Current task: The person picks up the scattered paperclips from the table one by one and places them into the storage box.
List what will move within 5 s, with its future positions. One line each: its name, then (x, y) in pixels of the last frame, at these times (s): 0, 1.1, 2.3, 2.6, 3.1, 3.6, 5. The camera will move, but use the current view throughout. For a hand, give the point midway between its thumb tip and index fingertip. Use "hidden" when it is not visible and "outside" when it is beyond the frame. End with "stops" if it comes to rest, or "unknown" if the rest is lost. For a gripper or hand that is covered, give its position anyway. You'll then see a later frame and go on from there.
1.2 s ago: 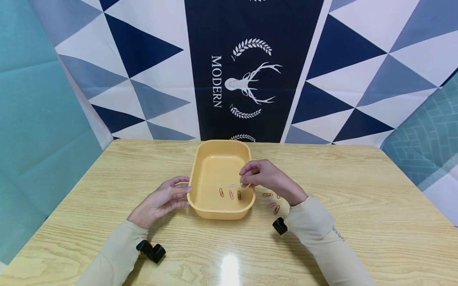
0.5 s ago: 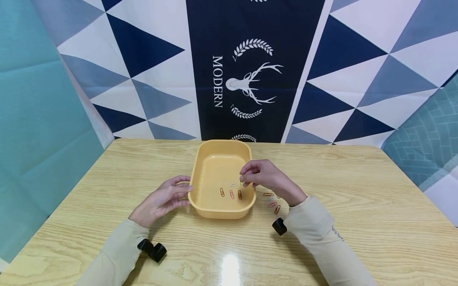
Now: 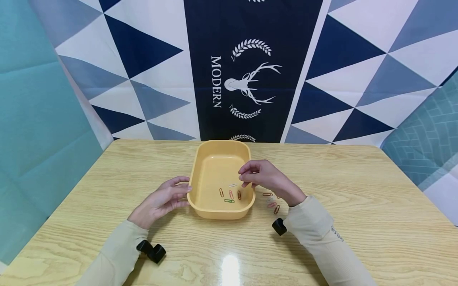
red paperclip: (278, 196) (278, 196) (278, 194) (279, 194) (279, 193) (282, 191) (264, 170)
right hand: (247, 176) (271, 181) (286, 192) (287, 194) (288, 195) (291, 190) (272, 167)

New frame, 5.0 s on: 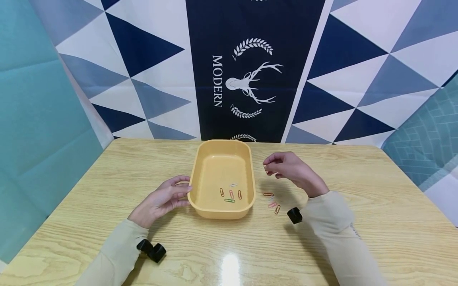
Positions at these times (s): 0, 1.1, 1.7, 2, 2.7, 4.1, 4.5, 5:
red paperclip: (266, 169) (243, 179) (235, 189) stops
right hand: (273, 167) (251, 175) (251, 175) (251, 174) (258, 171) (276, 192) (277, 191) (279, 187)

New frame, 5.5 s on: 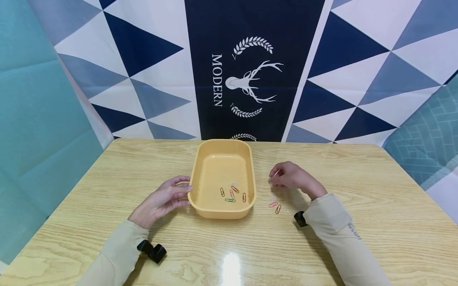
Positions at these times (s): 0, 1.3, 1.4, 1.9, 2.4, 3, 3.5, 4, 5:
red paperclip: (270, 181) (245, 183) (244, 183) (244, 184) (244, 186) (239, 204) stops
right hand: (279, 180) (252, 182) (252, 182) (252, 182) (251, 181) (251, 181) (262, 176) (284, 189) (279, 199)

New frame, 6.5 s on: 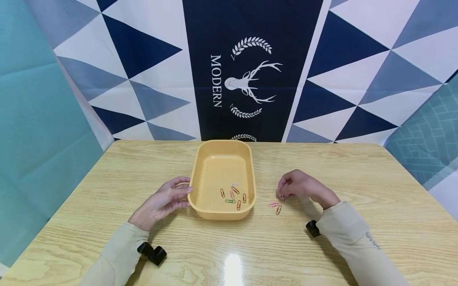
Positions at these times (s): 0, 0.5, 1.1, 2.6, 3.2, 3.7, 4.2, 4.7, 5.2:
white paperclip: (278, 195) (279, 191) (271, 175) (233, 176) (234, 177) (234, 178) (225, 205) stops
right hand: (287, 193) (288, 186) (279, 173) (241, 176) (240, 176) (241, 175) (241, 175) (242, 176) (256, 177)

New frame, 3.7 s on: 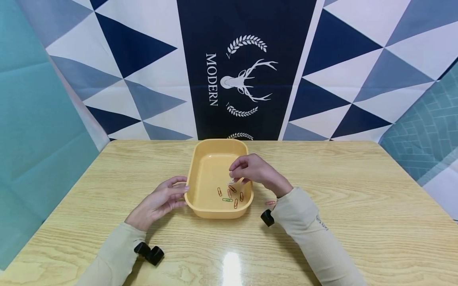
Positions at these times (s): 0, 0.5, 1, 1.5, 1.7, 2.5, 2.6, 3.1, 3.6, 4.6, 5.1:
white paperclip: (230, 176) (222, 204) stops
right hand: (237, 174) (237, 174) (238, 174) (253, 176) (261, 178) (283, 188) (282, 190) (280, 202) (284, 206) (287, 203) (281, 200)

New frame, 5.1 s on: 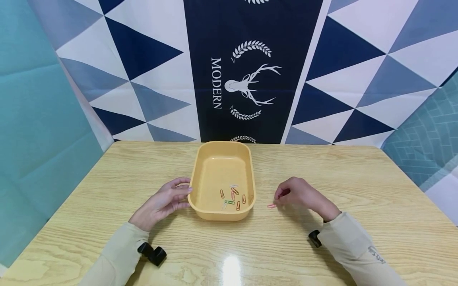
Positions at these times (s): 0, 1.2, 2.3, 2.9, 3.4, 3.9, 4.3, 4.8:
red paperclip: (276, 202) (273, 189) (233, 177) (229, 179) (229, 181) (231, 187) stops
right hand: (283, 203) (280, 190) (242, 179) (236, 179) (236, 178) (236, 176) (236, 176) (241, 178)

